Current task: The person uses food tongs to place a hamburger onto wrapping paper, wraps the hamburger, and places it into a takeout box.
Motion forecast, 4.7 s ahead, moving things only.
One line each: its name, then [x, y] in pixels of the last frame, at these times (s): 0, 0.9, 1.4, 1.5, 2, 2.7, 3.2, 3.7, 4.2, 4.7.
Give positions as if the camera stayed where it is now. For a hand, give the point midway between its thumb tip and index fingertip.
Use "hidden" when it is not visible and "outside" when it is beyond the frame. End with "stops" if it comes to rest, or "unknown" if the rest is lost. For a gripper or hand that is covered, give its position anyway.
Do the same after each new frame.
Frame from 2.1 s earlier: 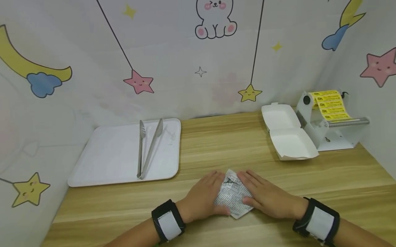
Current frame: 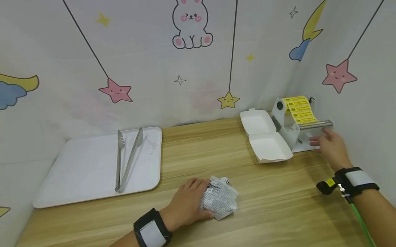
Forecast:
yellow sticker label: hidden hidden hidden [314, 124] [314, 124] [312, 125] [310, 124] [310, 117] [227, 167] [217, 176]
right hand: [316, 131] [310, 132] [312, 135] [311, 136] [317, 135] [303, 128] [310, 122] [299, 119] [223, 166] [215, 175]

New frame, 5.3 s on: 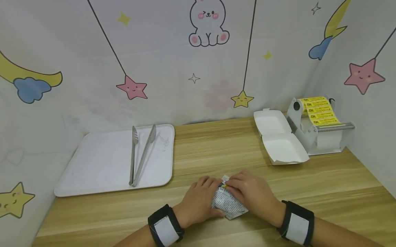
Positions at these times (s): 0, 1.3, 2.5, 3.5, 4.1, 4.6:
left hand: [219, 195] [219, 196] [219, 193] [213, 190] [208, 187] [251, 150]
right hand: [222, 185] [226, 203] [229, 195] [241, 179] [259, 157] [285, 142]

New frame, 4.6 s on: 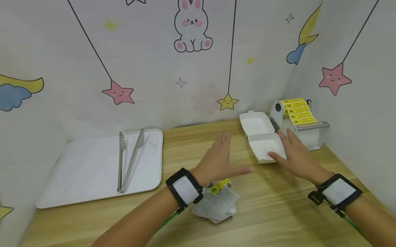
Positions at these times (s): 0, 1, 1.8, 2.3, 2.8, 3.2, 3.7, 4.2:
paper-wrapped hamburger: [216, 202] [216, 202] [216, 202] [216, 202] [216, 202] [216, 202] [216, 202] [207, 197]
clamshell takeout box: [263, 137] [264, 136] [252, 137] [246, 160] [247, 174] [242, 174] [235, 163] [235, 163]
yellow sticker label: [220, 186] [220, 186] [220, 186] [220, 186] [220, 186] [220, 186] [220, 186] [209, 189]
left hand: [236, 149] [252, 157] [241, 158] [237, 193] [237, 212] [235, 202] [198, 182] [199, 196]
right hand: [269, 141] [274, 154] [263, 154] [265, 190] [268, 210] [266, 211] [223, 190] [208, 196]

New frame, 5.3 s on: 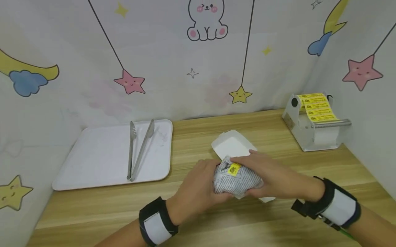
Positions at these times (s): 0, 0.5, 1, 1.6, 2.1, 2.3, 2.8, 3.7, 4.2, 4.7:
paper-wrapped hamburger: [236, 178] [273, 173] [261, 186] [257, 185] [255, 185] [253, 185] [250, 186] [250, 186] [250, 186] hidden
clamshell takeout box: [241, 157] [241, 157] [241, 157] [246, 164] [245, 165] [243, 166] [245, 167] [243, 167] [240, 178] [238, 181]
yellow sticker label: [234, 169] [267, 164] [257, 177] [256, 176] [254, 179] [252, 176] [251, 176] [251, 176] hidden hidden
left hand: [225, 178] [256, 174] [246, 185] [242, 178] [238, 179] [235, 178] [225, 158] [221, 148] [217, 155] [219, 166]
right hand: [234, 175] [265, 171] [254, 186] [253, 184] [249, 186] [250, 178] [254, 166] [254, 151] [255, 151] [248, 168]

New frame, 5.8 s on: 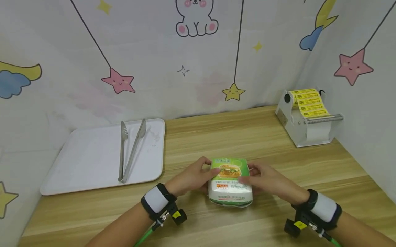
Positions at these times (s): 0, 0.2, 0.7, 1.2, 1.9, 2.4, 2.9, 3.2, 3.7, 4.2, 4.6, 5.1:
clamshell takeout box: [230, 181] [230, 180] [230, 181] [229, 181] [226, 179] [226, 180] [225, 178] stops
left hand: [213, 167] [211, 165] [214, 177] [211, 181] [208, 180] [209, 180] [206, 178] [204, 178] [211, 178] stops
right hand: [236, 173] [235, 170] [237, 176] [240, 179] [239, 181] [233, 190] [232, 186] [229, 189] [230, 186] [225, 184] [225, 186] [219, 185]

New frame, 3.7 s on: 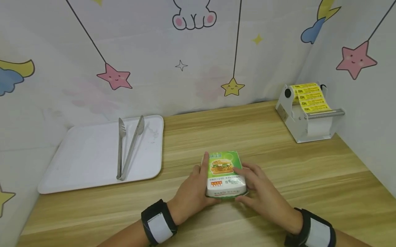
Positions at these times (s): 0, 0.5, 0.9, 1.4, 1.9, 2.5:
right hand: [230, 183] [224, 181] [224, 183] [218, 183] [219, 185] unknown

